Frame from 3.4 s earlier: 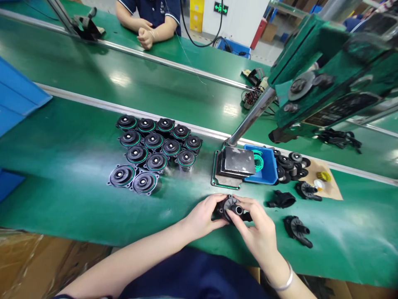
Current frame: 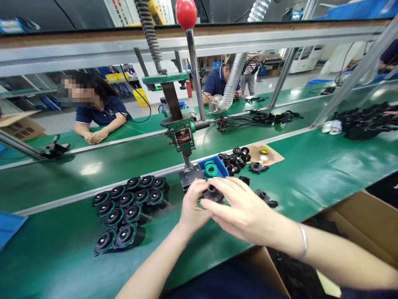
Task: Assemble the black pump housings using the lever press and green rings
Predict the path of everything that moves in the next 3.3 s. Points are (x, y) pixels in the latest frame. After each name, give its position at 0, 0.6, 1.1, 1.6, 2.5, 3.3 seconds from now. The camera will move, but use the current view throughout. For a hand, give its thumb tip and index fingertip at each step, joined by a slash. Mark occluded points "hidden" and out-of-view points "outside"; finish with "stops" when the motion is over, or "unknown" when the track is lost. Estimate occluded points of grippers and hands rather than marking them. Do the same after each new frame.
black pump body with green ring: (208, 199) (262, 178) (307, 161) (307, 161) hidden hidden
black pump cover with spout: (213, 192) (265, 173) (305, 157) (305, 157) hidden hidden
black pump body with green ring: (127, 236) (127, 236) (136, 236) (198, 215) (192, 217) (193, 217)
black pump cover with spout: (264, 198) (264, 198) (264, 198) (227, 208) (204, 211) (204, 212)
left hand: (216, 199)/(210, 185) (201, 214)/(192, 194) (147, 239)/(139, 224) (203, 225)/(194, 203) stops

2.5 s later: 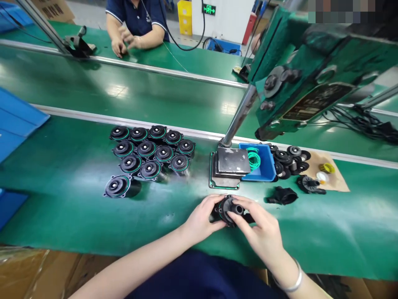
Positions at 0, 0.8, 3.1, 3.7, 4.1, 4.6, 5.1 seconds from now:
black pump body with green ring: (219, 212) (218, 211) (240, 156) (242, 156) (246, 161) (280, 248) outside
black pump cover with spout: (233, 210) (231, 210) (248, 148) (251, 147) (256, 153) (292, 249) outside
left hand: (226, 222)/(226, 198) (226, 223)/(226, 198) (251, 165)/(242, 141) (249, 167)/(240, 144) (251, 173)/(243, 148) (271, 256)/(289, 237) (191, 172)/(179, 142)

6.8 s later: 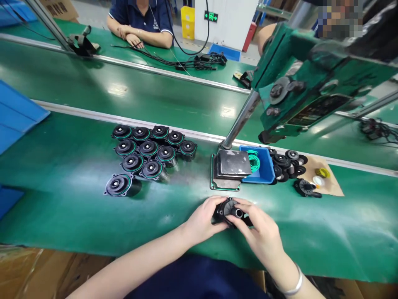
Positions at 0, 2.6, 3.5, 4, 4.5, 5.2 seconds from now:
black pump body with green ring: (220, 213) (246, 160) (250, 157) (250, 159) (257, 191) (344, 230)
black pump cover with spout: (233, 211) (255, 152) (261, 151) (264, 152) (274, 184) (366, 233)
left hand: (228, 225)/(228, 200) (252, 167)/(249, 143) (252, 164)/(244, 141) (250, 168)/(242, 144) (253, 194)/(249, 168) (243, 173)/(247, 146)

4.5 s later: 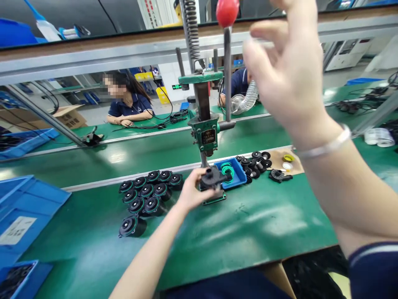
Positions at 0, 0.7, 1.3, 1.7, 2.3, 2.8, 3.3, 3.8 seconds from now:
black pump body with green ring: (208, 184) (305, 193) (366, 162) hidden hidden hidden hidden hidden
black pump cover with spout: (213, 176) (316, 189) (382, 158) hidden hidden hidden hidden hidden
black pump body with green ring: (176, 181) (176, 181) (176, 181) (176, 181) (187, 212) (210, 211) (198, 214) (198, 214)
black pump cover with spout: (279, 175) (279, 175) (279, 174) (267, 195) (250, 212) (243, 202) (215, 212) (215, 213)
left hand: (219, 191)/(211, 175) (207, 179)/(197, 162) unknown
right hand: (255, 59)/(258, 21) (307, 197)/(309, 187) (278, 175)/(283, 170) (267, 197)/(271, 193) (250, 214)/(251, 209) (239, 202)/(241, 200) (211, 214)/(209, 206) (211, 215)/(208, 206)

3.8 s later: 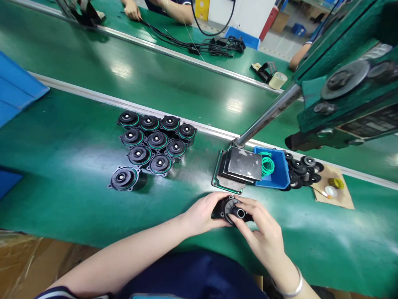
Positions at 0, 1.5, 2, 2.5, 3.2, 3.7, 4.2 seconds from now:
black pump body with green ring: (220, 210) (256, 157) (254, 158) (256, 160) (235, 220) (246, 219) outside
black pump cover with spout: (234, 211) (266, 151) (265, 151) (268, 154) (243, 218) (257, 217) outside
left hand: (232, 226)/(231, 196) (269, 173)/(269, 145) (271, 175)/(267, 146) (271, 180)/(268, 148) (247, 236)/(255, 221) (250, 248)/(259, 221) (145, 190)/(102, 168)

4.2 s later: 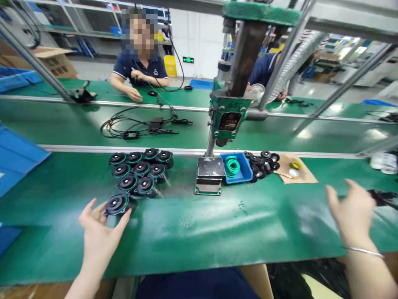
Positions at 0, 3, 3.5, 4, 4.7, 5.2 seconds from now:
black pump body with green ring: (118, 204) (210, 207) (209, 207) (208, 206) (208, 206) (211, 207)
black pump cover with spout: hidden (324, 226) (265, 199) stops
black pump cover with spout: hidden (344, 252) (289, 226) stops
left hand: (133, 209)/(97, 197) (221, 222)/(208, 197) unknown
right hand: (324, 188)/(331, 176) (334, 240)/(340, 244) (300, 281)/(303, 274) (269, 270)/(273, 272) (268, 272)/(269, 276) (278, 271)/(279, 274)

